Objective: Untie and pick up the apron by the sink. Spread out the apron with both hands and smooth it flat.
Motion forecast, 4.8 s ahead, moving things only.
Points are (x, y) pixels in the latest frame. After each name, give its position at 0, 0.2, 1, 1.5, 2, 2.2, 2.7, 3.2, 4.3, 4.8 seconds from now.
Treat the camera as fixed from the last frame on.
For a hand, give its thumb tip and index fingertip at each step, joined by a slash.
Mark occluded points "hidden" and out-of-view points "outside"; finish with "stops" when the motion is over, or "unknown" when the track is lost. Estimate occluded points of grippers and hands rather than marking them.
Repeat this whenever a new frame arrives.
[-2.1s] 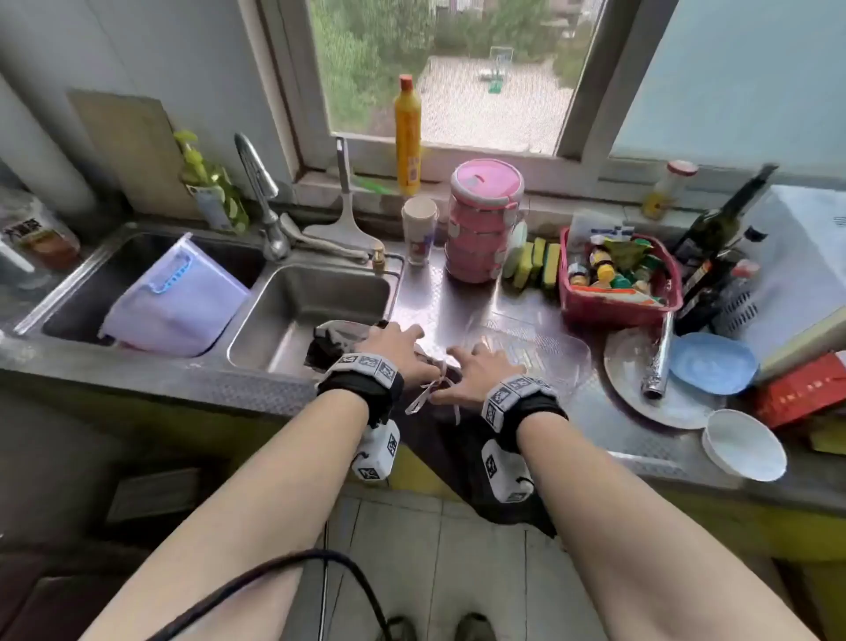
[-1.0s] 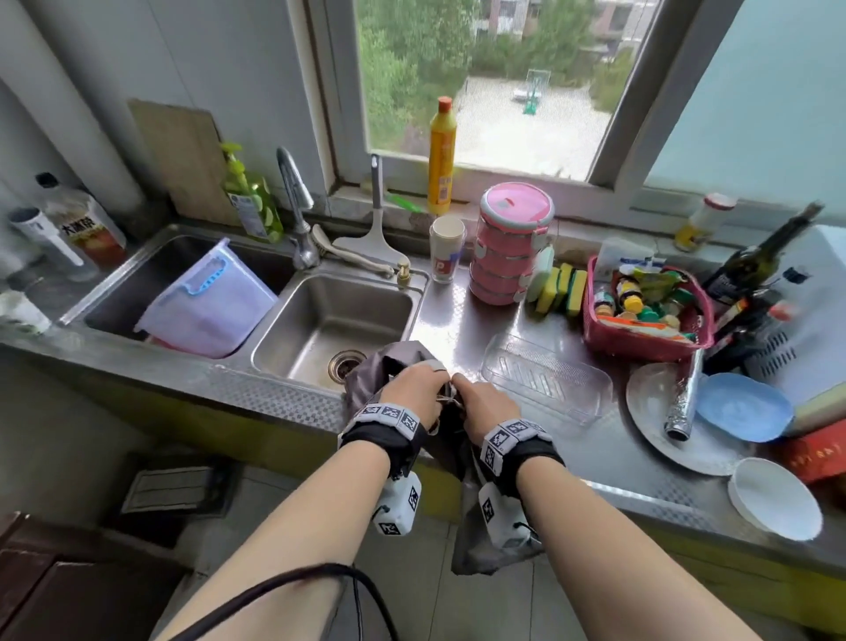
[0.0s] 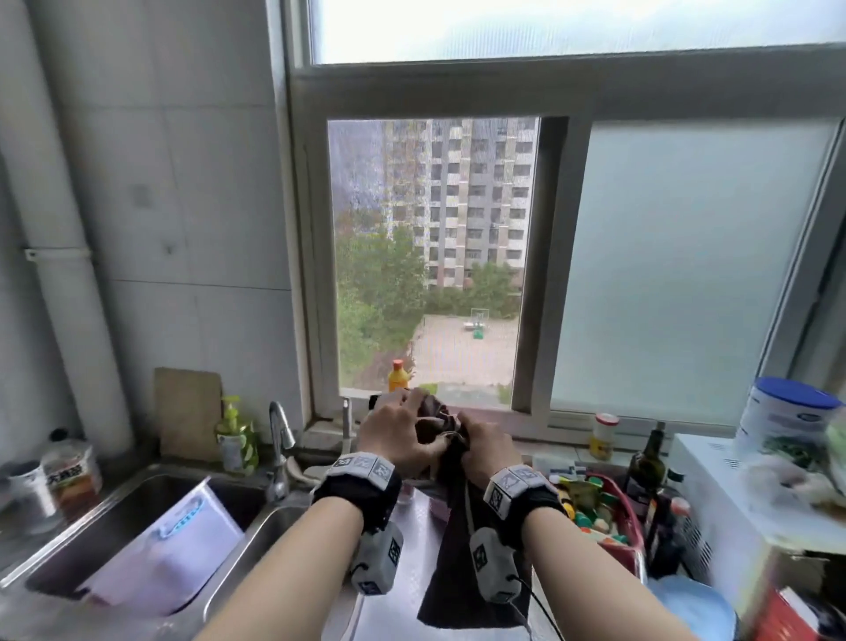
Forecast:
brown apron with cartoon dog print: (456, 529) (456, 483) (443, 490) (454, 487) (459, 487) (469, 482) (483, 461) (479, 453) (479, 483) (425, 481)
left hand: (445, 439)/(428, 398) (423, 398)/(395, 358) (438, 363)/(448, 342) (458, 339)/(440, 299) (467, 384)/(472, 314) (440, 353)/(453, 336) (401, 322)/(415, 332) (424, 304)/(449, 312) (391, 296)/(417, 283) (420, 297)/(390, 306)
right hand: (465, 443)/(451, 424) (486, 436)/(473, 418) (494, 370)/(488, 332) (457, 362)/(455, 330) (481, 347)/(469, 339) (486, 364)/(474, 353) (536, 332)/(521, 339) (491, 331)/(494, 332) (529, 335)/(517, 328) (602, 312)/(594, 290)

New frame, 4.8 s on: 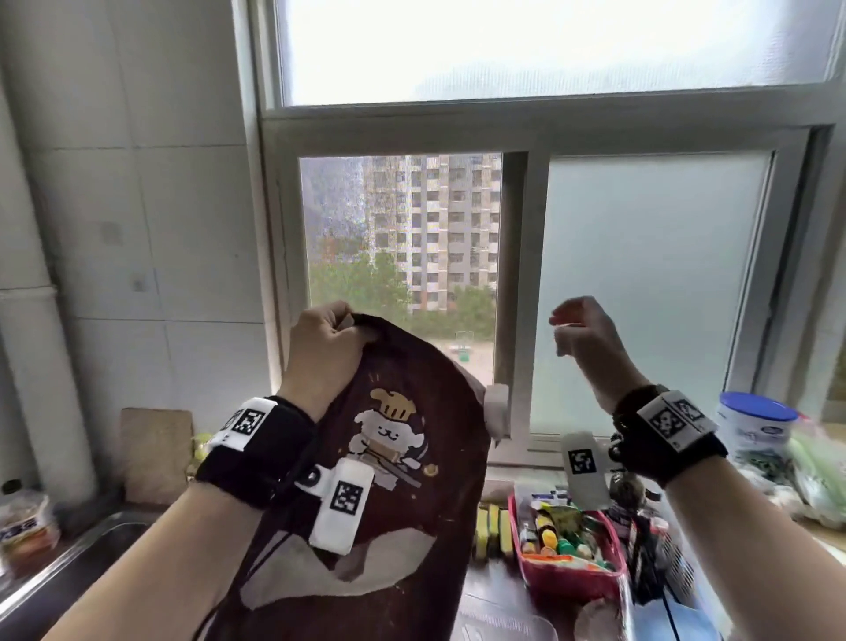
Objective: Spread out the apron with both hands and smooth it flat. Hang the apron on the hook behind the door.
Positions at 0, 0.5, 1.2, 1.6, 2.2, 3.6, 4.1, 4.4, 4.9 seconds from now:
brown apron with cartoon dog print: (383, 522) (400, 514) (419, 499) (466, 509) (684, 559) hidden hidden hidden hidden
left hand: (380, 332)/(351, 342) (383, 336)/(374, 325) (355, 267)/(347, 267) (422, 263)/(411, 290) (686, 270)/(660, 302) unknown
right hand: (557, 340)/(550, 318) (468, 355)/(452, 347) (524, 306)/(523, 297) (561, 301)/(563, 300) outside unknown

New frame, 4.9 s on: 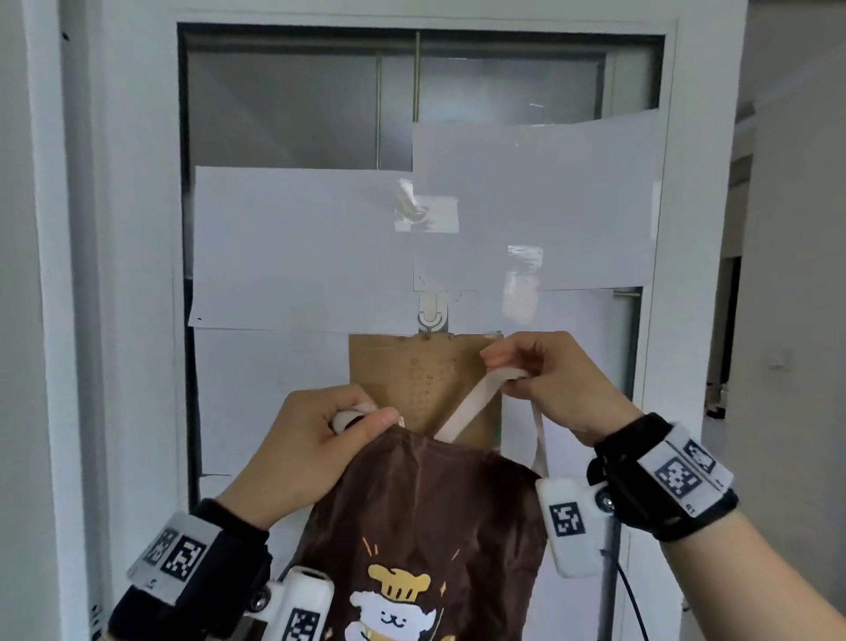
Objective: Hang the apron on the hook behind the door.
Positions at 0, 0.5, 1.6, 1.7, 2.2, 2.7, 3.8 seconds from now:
brown apron with cartoon dog print: (423, 555) (405, 568) (423, 555) (414, 551) (404, 562) (400, 576) (435, 616)
left hand: (392, 410)/(378, 440) (368, 480)/(344, 474) (390, 354)/(362, 291) (390, 355)/(367, 296) (397, 372)/(393, 314) (386, 383)/(373, 322) (388, 412)/(388, 423)
right hand: (509, 388)/(484, 362) (418, 316)/(422, 357) (480, 309)/(474, 337) (480, 313)/(469, 332) (504, 339)/(499, 358) (490, 383)/(497, 398) (459, 414)/(463, 422)

